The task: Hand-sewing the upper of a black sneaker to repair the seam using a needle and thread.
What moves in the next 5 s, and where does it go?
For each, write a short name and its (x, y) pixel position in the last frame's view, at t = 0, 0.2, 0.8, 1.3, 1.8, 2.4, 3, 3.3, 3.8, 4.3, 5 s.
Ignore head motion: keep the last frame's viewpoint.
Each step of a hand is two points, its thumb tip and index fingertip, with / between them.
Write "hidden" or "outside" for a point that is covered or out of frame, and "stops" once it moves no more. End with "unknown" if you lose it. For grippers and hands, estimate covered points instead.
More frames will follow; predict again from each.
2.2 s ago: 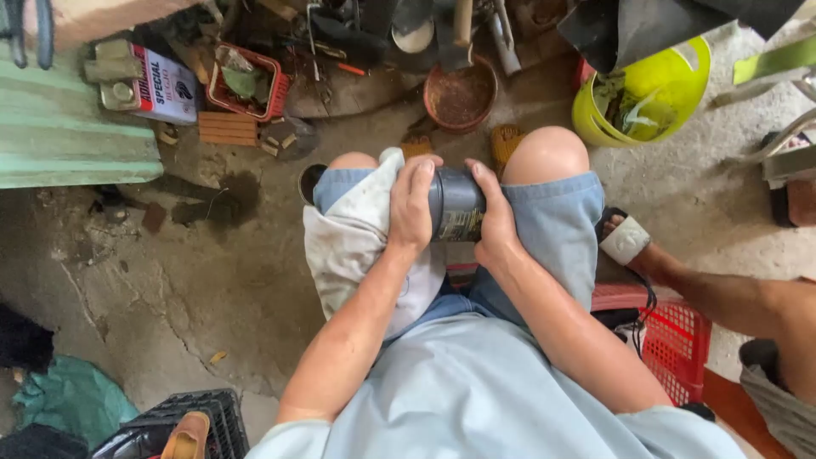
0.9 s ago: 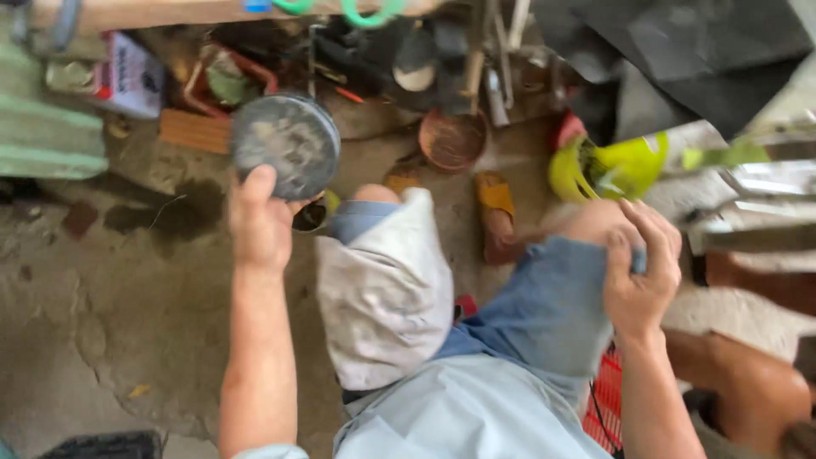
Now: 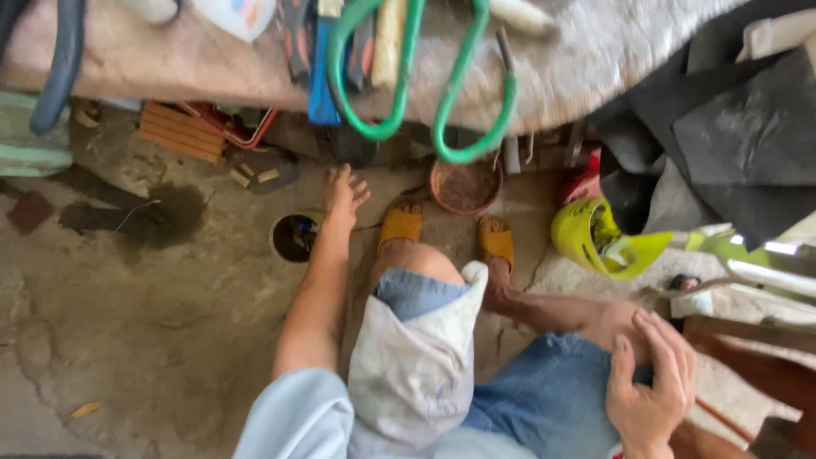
white Prada cloth bag: (411, 370) (411, 370) (375, 390) (374, 370) (383, 398) (355, 380) (380, 337) (278, 349) (388, 344) (367, 332) (377, 351)
left hand: (346, 168)/(333, 169) (329, 207)/(336, 198) (320, 405)/(299, 368) (274, 405)/(286, 395) (302, 426)/(308, 418) (264, 425)/(243, 382) (373, 364)/(341, 325) (247, 419)/(192, 396) (363, 388)/(335, 359) (336, 379)/(313, 358) (361, 398)/(323, 365)
right hand: (625, 336)/(639, 318) (607, 341)/(619, 323) (437, 368)/(448, 326) (453, 348)/(466, 365) (475, 383)/(455, 368) (487, 360)/(473, 339) (406, 408)/(421, 366) (616, 406)/(611, 423) (535, 444)/(530, 444) outside outside

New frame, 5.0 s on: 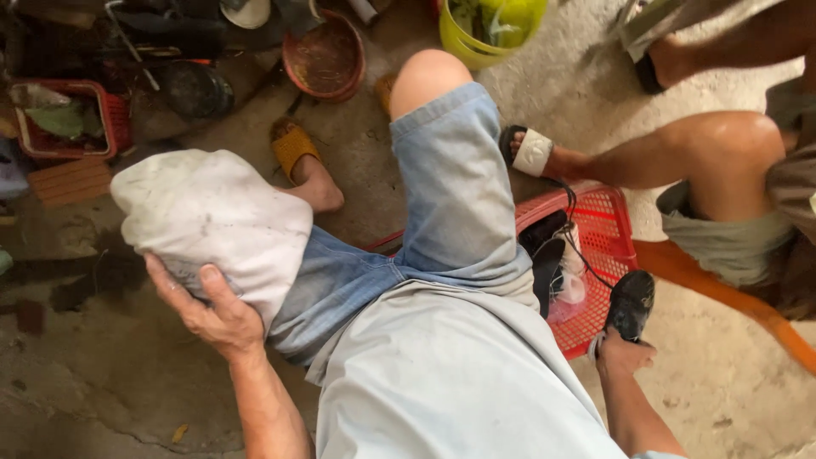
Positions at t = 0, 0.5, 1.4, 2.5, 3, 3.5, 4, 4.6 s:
white Prada cloth bag: (217, 229) (207, 227) (195, 258) (215, 226) stops
black sneaker with white swoosh: (629, 310) (624, 328) (108, 160) (259, 192) (229, 207) (246, 210) (299, 201) (291, 193)
left hand: (206, 271)/(150, 260) (199, 275)/(141, 266) (143, 313)/(142, 283) (261, 282)/(231, 241) (232, 303)/(189, 272) (272, 299)/(232, 269) (213, 243)/(198, 215) outside
right hand: (607, 323)/(641, 347) (668, 328)/(675, 330) outside (357, 150)/(347, 144) (282, 238)/(276, 205) (272, 273)/(262, 250) (321, 246)/(317, 231) (312, 242)/(335, 233)

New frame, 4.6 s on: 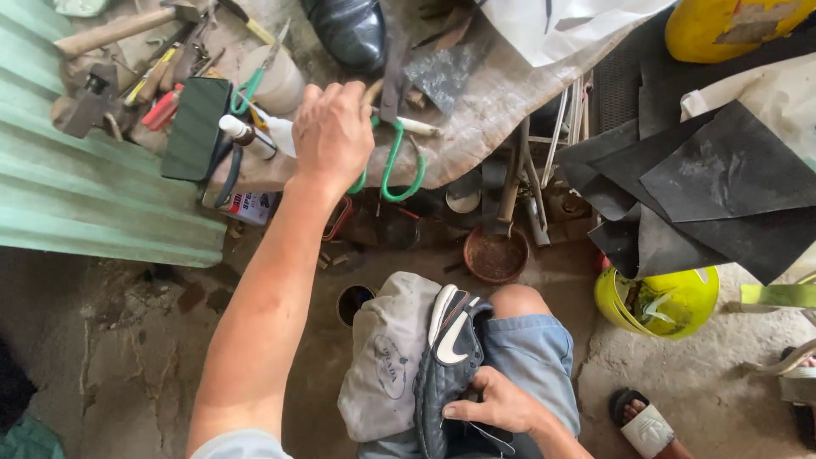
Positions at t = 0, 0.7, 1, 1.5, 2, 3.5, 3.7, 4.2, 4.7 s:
black sneaker with white swoosh: (449, 363) (450, 362) (452, 360) (464, 359) (473, 354) (437, 395) stops
large green-handled scissors: (389, 128) (383, 124) (363, 143) (331, 311) (327, 236) hidden (288, 222) stops
wooden-handled sewing awl: hidden hidden hidden hidden hidden (323, 204) (349, 249) (382, 159) (394, 152)
left hand: (364, 104)/(362, 103) (367, 162)/(370, 132) (355, 188)/(341, 178) (338, 335)/(335, 334) (334, 246)/(331, 251) (320, 213)/(327, 209) (337, 265)/(353, 241) (388, 182)/(386, 153) (403, 178)/(401, 152)
right hand: (443, 412)/(463, 415) (448, 409)/(444, 403) (449, 406)/(452, 407) (464, 408)/(465, 406) (474, 411)/(471, 396) (482, 394)/(477, 373) (479, 249)/(474, 230) (418, 145)/(432, 141) (418, 145)/(433, 146)

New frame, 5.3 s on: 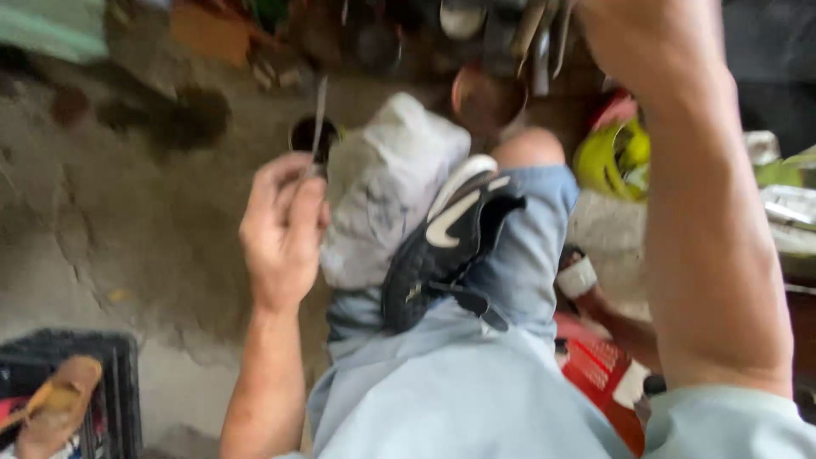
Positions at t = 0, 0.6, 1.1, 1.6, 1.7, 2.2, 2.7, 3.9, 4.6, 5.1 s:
black sneaker with white swoosh: (444, 242) (458, 233) (459, 196) (469, 187) (476, 184) (479, 181) (469, 180) stops
wooden-handled sewing awl: (315, 166) (392, 323) (408, 297) (370, 269) (368, 269) (415, 242) (410, 234) (418, 223) stops
left hand: (312, 182)/(310, 161) (418, 327)/(407, 296) (429, 284)/(409, 251) (387, 276)/(378, 258) (380, 274)/(377, 255) (399, 270)/(411, 244) (387, 266)/(403, 241) (386, 257)/(412, 220) (394, 247)/(419, 219) (397, 248)/(409, 218)

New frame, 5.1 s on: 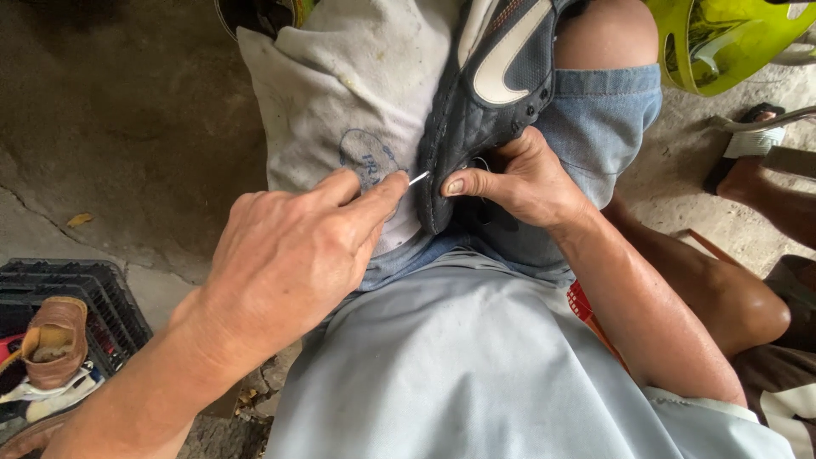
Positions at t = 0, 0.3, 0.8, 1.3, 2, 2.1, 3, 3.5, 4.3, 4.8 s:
black sneaker with white swoosh: (485, 102) (488, 102) (488, 101) (486, 100) (485, 101) (487, 101) (488, 99) (460, 200) (469, 199) (501, 229)
wooden-handled sewing awl: (411, 182) (415, 180) (418, 178) (424, 173) hidden hidden hidden (368, 260) (387, 257) (305, 306)
thin white thread: hidden hidden hidden hidden hidden hidden hidden (476, 286) (499, 285) (512, 280)
left hand: (383, 220)/(398, 171) (389, 218)/(401, 170) (385, 216)/(403, 168) (377, 210)/(413, 166) (382, 217)/(423, 168) (383, 216)/(424, 167) (404, 205)/(431, 164) (337, 279)/(368, 251) (353, 270)/(383, 246) (576, 438)/(621, 308)
right hand: (445, 187)/(445, 169) (447, 185)/(448, 169) (444, 193)/(447, 176) (443, 191)/(444, 171) (442, 194)/(441, 173) (443, 193)/(441, 171) (441, 190)/(441, 170) (552, 229)/(549, 218) (696, 249)/(672, 246) (666, 390)/(650, 376)

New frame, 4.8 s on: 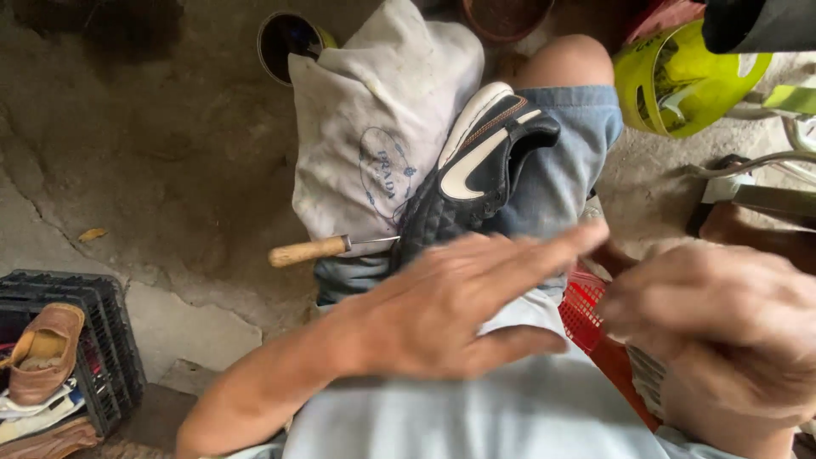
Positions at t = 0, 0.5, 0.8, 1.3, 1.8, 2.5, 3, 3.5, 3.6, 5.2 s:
black sneaker with white swoosh: (472, 172) (472, 172) (472, 172) (472, 172) (457, 189) (451, 186) (448, 187) (453, 184) (453, 182) (529, 157)
wooden-handled sewing awl: (329, 247) (329, 247) (329, 247) (329, 247) (386, 244) (399, 237) (394, 237) (388, 236) (388, 235) hidden
thin white thread: (508, 258) (520, 253) (548, 250) (490, 260) (473, 259) (440, 258) (467, 254) (467, 255) (467, 254) hidden
left hand: (565, 353)/(595, 226) (522, 247)/(525, 242) (559, 243)/(524, 238) (440, 261)/(434, 221) (364, 261)/(386, 232) (371, 256)/(403, 231) (368, 262)/(395, 227) (394, 246)/(382, 242) (395, 244)/(374, 242) unknown
right hand: (643, 323)/(629, 311) (766, 216)/(793, 154) (555, 266)/(551, 254) (589, 196)/(576, 187) (450, 231)/(434, 226) (447, 239)/(438, 245) (465, 241)/(486, 252) (466, 237)/(455, 224) (463, 238)/(454, 226) (406, 209)/(407, 200)

